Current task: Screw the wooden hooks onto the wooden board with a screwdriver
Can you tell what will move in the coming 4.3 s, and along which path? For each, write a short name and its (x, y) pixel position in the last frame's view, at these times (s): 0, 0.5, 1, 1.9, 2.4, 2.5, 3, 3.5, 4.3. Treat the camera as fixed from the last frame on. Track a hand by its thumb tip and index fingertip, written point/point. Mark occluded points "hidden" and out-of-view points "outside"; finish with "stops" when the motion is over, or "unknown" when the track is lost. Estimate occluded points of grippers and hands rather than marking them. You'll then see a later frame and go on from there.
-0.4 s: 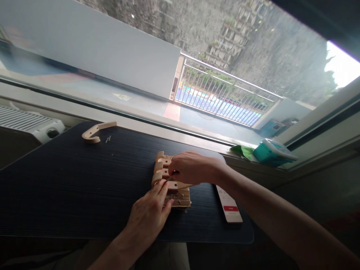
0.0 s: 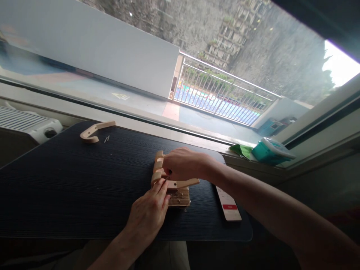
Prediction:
right hand: (171, 176)/(172, 177) (176, 170)/(175, 171) (171, 177)/(172, 174) (169, 172)/(169, 178) (172, 175)/(171, 173) (174, 171)/(174, 174) (175, 173)/(172, 175) (171, 174)/(170, 174) (175, 173)/(173, 177)

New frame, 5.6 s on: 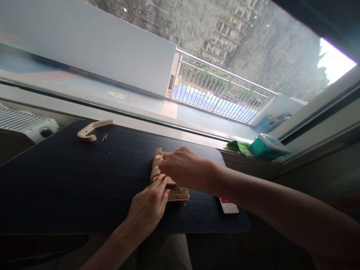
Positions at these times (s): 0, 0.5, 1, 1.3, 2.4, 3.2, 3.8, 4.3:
small black-handled screwdriver: hidden (169, 164) (169, 165) (168, 163) hidden hidden hidden (184, 178)
left hand: (166, 189)/(168, 182) (165, 190)/(166, 177) (165, 190)/(168, 177) (166, 188)/(168, 176) (165, 189)/(167, 178) (166, 189)/(167, 178) (166, 189)/(167, 177) (157, 193)/(161, 182)
right hand: (171, 171)/(170, 175) (168, 170)/(169, 166) (170, 171)/(172, 170) (168, 170)/(173, 169) (174, 170)/(173, 174) (171, 167)/(172, 172) (171, 168)/(170, 171) (189, 181)/(184, 168)

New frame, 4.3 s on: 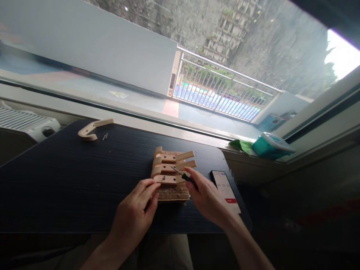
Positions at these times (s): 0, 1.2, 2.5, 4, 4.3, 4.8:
small black-handled screwdriver: (185, 177) (187, 181) (171, 157) (172, 143) stops
wooden board with hooks: (171, 177) (171, 178) (172, 178) (172, 160) stops
left hand: (157, 192)/(162, 182) (150, 190)/(153, 181) (164, 197)/(169, 178) (169, 175)/(168, 159) stops
right hand: (190, 181)/(185, 167) (187, 185)/(183, 179) (167, 162)/(163, 150) (174, 139)/(167, 130) stops

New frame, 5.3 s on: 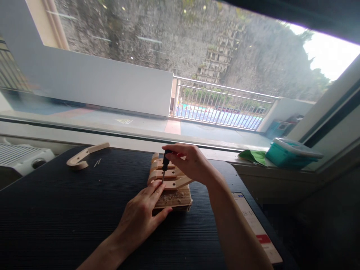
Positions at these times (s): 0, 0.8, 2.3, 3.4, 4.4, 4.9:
wooden board with hooks: (170, 185) (170, 185) (169, 186) (166, 186) (162, 188) (163, 188)
left hand: (168, 206)/(165, 182) (167, 205)/(166, 183) (157, 176)/(159, 174) (154, 180)/(157, 172) (154, 180)/(156, 171) (160, 187)/(163, 177)
right hand: (167, 156)/(161, 149) (167, 156)/(160, 149) (169, 156)/(159, 151) (173, 162)/(161, 164) (169, 162)/(167, 166) (170, 164)/(167, 168)

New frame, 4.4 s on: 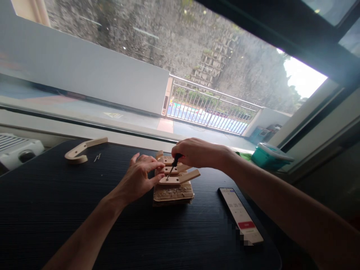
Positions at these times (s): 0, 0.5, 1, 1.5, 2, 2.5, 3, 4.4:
wooden board with hooks: (173, 181) (174, 182) (175, 181) (174, 181) (174, 181) (175, 181) (175, 180) (182, 190)
left hand: (162, 175)/(164, 167) (168, 181)/(170, 172) (162, 182)/(158, 178) (173, 181)/(167, 172) (155, 176)/(152, 176) (169, 180)/(166, 179) (170, 193)/(165, 171) (172, 176)/(174, 175)

